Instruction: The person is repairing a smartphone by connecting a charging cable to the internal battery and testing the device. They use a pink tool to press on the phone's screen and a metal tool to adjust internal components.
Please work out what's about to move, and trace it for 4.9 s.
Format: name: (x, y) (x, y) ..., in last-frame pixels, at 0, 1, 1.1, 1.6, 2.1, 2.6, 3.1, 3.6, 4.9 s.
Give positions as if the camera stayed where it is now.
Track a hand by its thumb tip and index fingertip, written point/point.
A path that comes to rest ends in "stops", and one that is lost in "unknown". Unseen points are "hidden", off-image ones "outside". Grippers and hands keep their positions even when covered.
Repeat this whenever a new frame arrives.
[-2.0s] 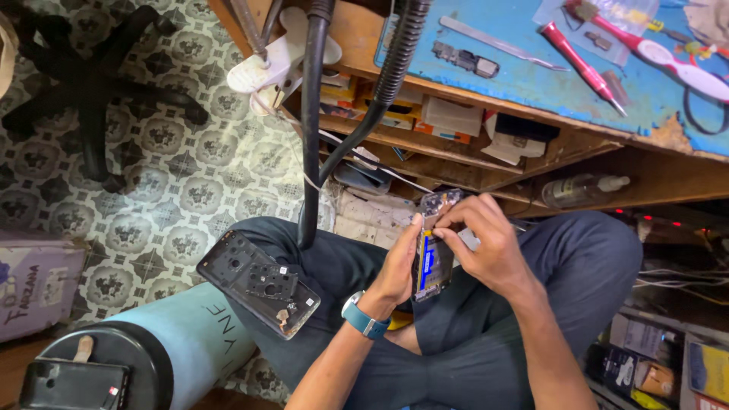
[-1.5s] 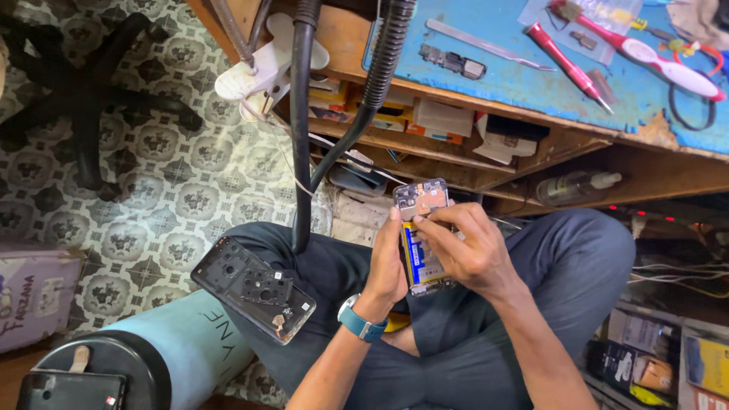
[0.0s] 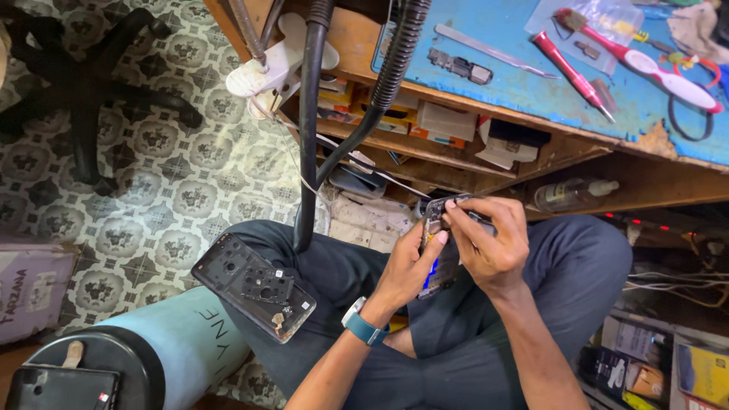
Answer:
metal tweezers: (493, 51) (493, 51) (493, 51) (493, 51) (512, 32) (575, 204) (509, 221) (505, 227) (526, 212)
left hand: (444, 236)/(449, 222) (433, 220)/(447, 210) (430, 218)/(450, 208) (437, 222)/(458, 210) (441, 225)/(453, 211) (441, 224)/(442, 211) (442, 224)/(442, 210) (447, 227)/(449, 212) (442, 234)/(445, 211)
right hand: (449, 213)/(450, 202) (529, 183)/(540, 170) (589, 155)/(597, 145) (594, 75)/(600, 53) (546, 40)/(541, 36) (539, 190)/(552, 183) (488, 213)/(489, 204) (485, 212)/(486, 202) (501, 209)/(495, 204)

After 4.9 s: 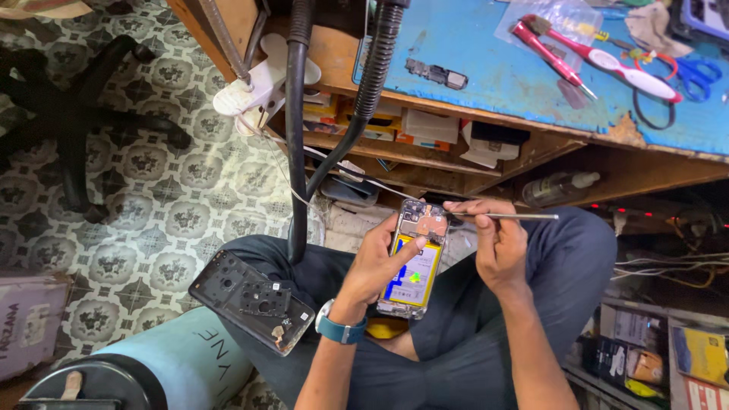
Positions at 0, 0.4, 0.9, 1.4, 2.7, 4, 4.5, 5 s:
opened smartphone with yellow-edged battery: (415, 261) (413, 266) (417, 265) (420, 266) (419, 242) (416, 246) stops
metal tweezers: (503, 215) (498, 220) (491, 228) (493, 196) (484, 247) (493, 237) (485, 248) (481, 249)
phone motherboard with copper shield: (424, 222) (426, 226) (429, 226) (434, 232) (407, 206) (405, 210) stops
left hand: (425, 243)/(427, 220) (426, 249)/(428, 216) (428, 249)/(430, 223) (429, 252)/(434, 232) (407, 227)/(414, 197) (417, 229)/(414, 202) (417, 228)/(412, 200) (415, 226)/(408, 199)
right hand: (478, 215)/(473, 210) (473, 218)/(469, 212) (463, 222)/(460, 216) (471, 206)/(464, 201) (463, 234)/(465, 224) (480, 232)/(476, 223) (467, 238)/(468, 229) (464, 234)/(465, 226)

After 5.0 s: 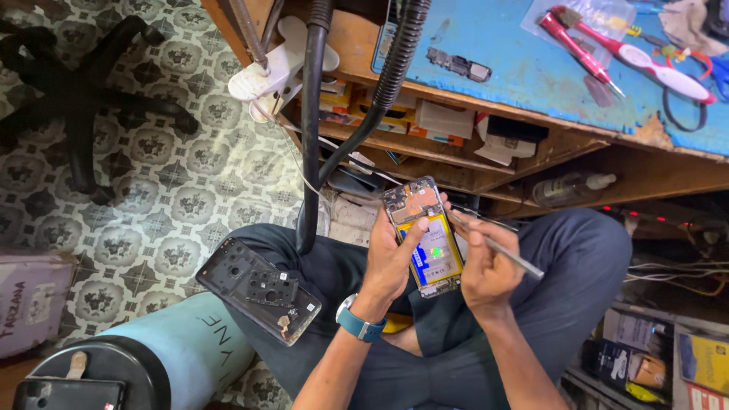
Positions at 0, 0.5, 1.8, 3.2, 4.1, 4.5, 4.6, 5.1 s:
opened smartphone with yellow-edged battery: (425, 237) (425, 235) (438, 247) (428, 246) (427, 240) stops
metal tweezers: (497, 247) (492, 249) (537, 208) (504, 236) (496, 262) (496, 259) (502, 250) (497, 256)
phone motherboard with copper shield: (413, 200) (412, 200) (439, 218) (418, 209) stops
left hand: (428, 220)/(422, 192) (428, 221)/(420, 191) (446, 241)/(433, 200) (430, 231)/(400, 180) stops
right hand: (477, 231)/(479, 223) (470, 234)/(473, 224) (521, 205)/(502, 177) (503, 228)/(485, 222) (478, 244)/(477, 229) (478, 243)/(477, 230) (490, 237)/(482, 226) (480, 240)/(476, 229)

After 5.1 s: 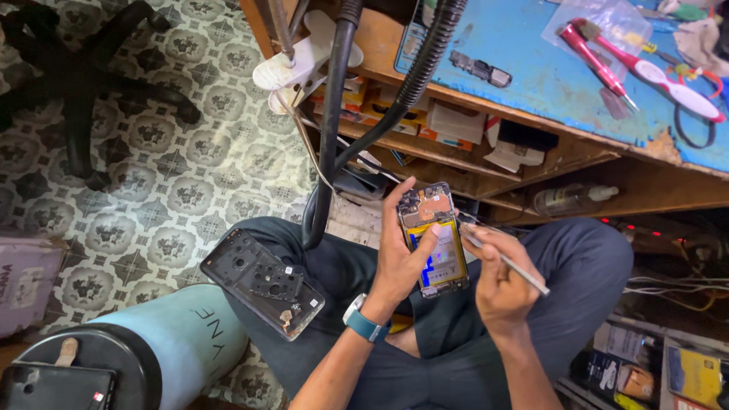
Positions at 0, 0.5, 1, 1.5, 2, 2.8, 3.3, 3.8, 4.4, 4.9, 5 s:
opened smartphone with yellow-edged battery: (434, 239) (437, 245) (441, 249) (441, 247) (447, 250) (437, 233) (433, 239) (437, 249) (427, 241) (434, 244) (433, 243)
metal tweezers: (506, 261) (507, 231) (521, 244) (526, 225) (512, 208) (545, 226) (497, 250) (525, 249) (479, 290) (493, 273) (494, 270)
phone motherboard with copper shield: (427, 205) (432, 209) (441, 217) (442, 216) (450, 215) (497, 192) (435, 256) (439, 269) (438, 260) hidden hidden
left hand: (438, 229)/(412, 180) (444, 233)/(423, 185) (454, 242)/(434, 196) (453, 241)/(435, 197) (451, 243)/(431, 186) (436, 228)/(441, 204) (402, 209)/(459, 204) (437, 253)/(462, 225) (398, 218)/(431, 199) (411, 219)/(421, 205) (412, 219)/(421, 206)
right hand: (490, 243)/(485, 232) (513, 226)/(492, 223) (522, 236)/(498, 232) (514, 232)/(507, 214) (474, 211)/(477, 204) (519, 212)/(517, 211) (464, 251)/(469, 243) (523, 249)/(512, 229) (451, 274)/(463, 264) (469, 260)/(474, 251) (470, 259)/(474, 248)

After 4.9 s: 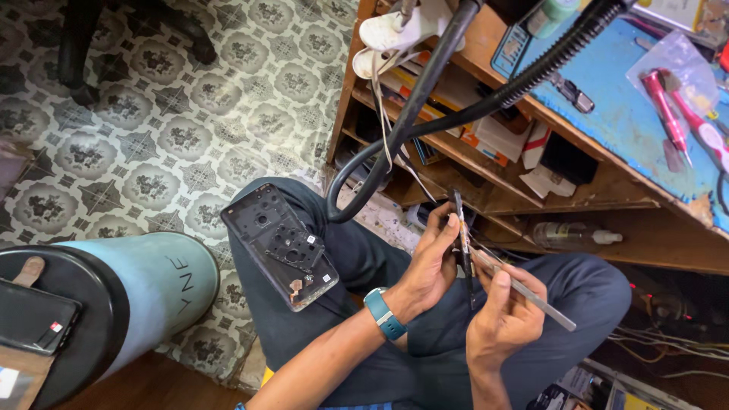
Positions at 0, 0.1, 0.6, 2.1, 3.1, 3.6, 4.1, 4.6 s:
metal tweezers: (524, 290) (526, 288) (526, 283) (537, 273) (531, 264) (506, 274) (512, 278) (651, 155)
left hand: (451, 218)/(459, 207) (451, 218)/(459, 208) (454, 219)/(458, 207) (463, 218)/(484, 211) (469, 227)/(494, 224) (466, 225)/(465, 208) (465, 224)/(463, 207) (454, 219)/(468, 202)
right hand: (503, 272)/(509, 264) (504, 271)/(509, 262) (505, 269)/(510, 259) (513, 264)/(512, 256) (532, 263)/(512, 259) (472, 264)/(484, 246) (498, 258)/(498, 247) (651, 175)/(677, 146)

